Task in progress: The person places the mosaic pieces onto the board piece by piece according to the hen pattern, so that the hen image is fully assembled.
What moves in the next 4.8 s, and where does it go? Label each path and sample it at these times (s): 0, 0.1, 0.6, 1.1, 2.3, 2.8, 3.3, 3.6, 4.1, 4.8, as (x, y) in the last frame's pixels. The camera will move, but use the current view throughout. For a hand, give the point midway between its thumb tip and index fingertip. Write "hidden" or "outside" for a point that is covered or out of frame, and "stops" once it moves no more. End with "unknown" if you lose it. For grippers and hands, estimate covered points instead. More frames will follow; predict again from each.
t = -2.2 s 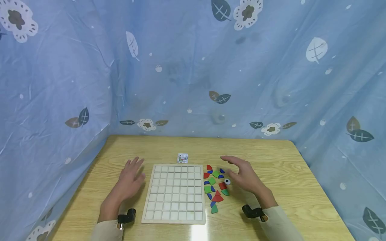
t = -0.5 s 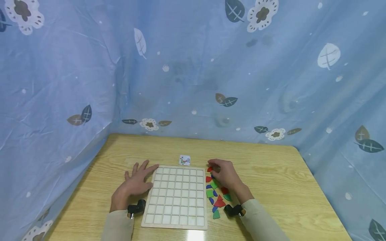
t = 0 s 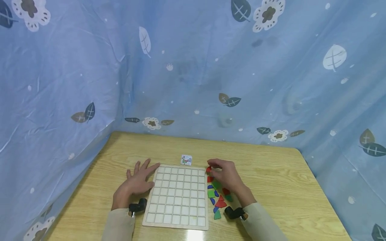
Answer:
red quarter-circle mosaic piece: (209, 169) (205, 170) (177, 173) (167, 176) stops
white eye mosaic piece: (232, 187) (232, 187) (232, 187) (232, 187) (232, 187) (232, 187) (233, 189) (234, 191) (236, 194) (239, 193)
right hand: (210, 168) (206, 168) (178, 172) (166, 175) (164, 176) (170, 176) (205, 181) (225, 185) (239, 196) (241, 193)

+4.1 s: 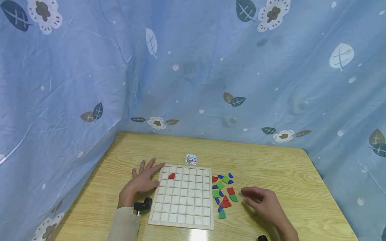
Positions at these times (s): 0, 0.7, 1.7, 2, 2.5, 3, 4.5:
white eye mosaic piece: (241, 193) (244, 193) (242, 193) (239, 190) (217, 182) (194, 178) (170, 182)
right hand: (243, 196) (246, 193) (242, 192) (240, 190) (218, 183) (194, 178) (167, 182)

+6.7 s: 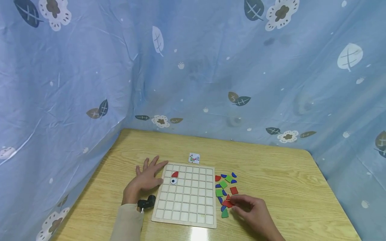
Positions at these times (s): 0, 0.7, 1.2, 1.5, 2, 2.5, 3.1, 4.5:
small red triangle mosaic piece: (229, 197) (229, 197) (228, 198) (228, 197) (228, 197) (212, 184) (181, 177) (166, 180)
right hand: (231, 205) (233, 199) (228, 197) (229, 198) (229, 197) (213, 185) (183, 177) (162, 181)

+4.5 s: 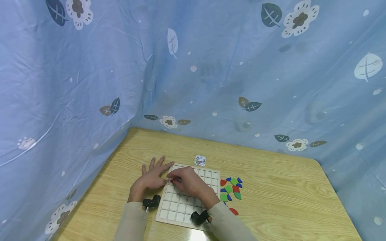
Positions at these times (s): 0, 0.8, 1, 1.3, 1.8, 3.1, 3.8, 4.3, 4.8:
right hand: (169, 181) (168, 183) (168, 182) (175, 181) (208, 195) (242, 189) (236, 180) (236, 181) (240, 179)

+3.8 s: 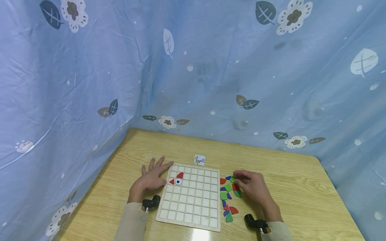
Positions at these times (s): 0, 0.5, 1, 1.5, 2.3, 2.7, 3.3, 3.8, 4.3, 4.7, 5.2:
green square mosaic piece: (233, 179) (233, 178) (234, 177) (234, 177) (232, 178) (220, 182) (198, 187) (183, 189) (177, 190) stops
right hand: (235, 179) (235, 179) (239, 177) (236, 177) (234, 177) (224, 183) (200, 187) (185, 188) (177, 190) (176, 189) (186, 194)

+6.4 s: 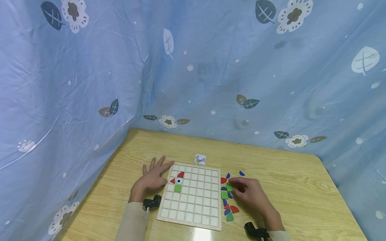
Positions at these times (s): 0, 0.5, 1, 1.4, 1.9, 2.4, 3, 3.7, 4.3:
green square mosaic piece: (229, 187) (230, 187) (211, 190) (191, 194) (179, 195) stops
right hand: (232, 188) (232, 187) (214, 191) (194, 193) (180, 195) (176, 197) (176, 196) (196, 202) (239, 200)

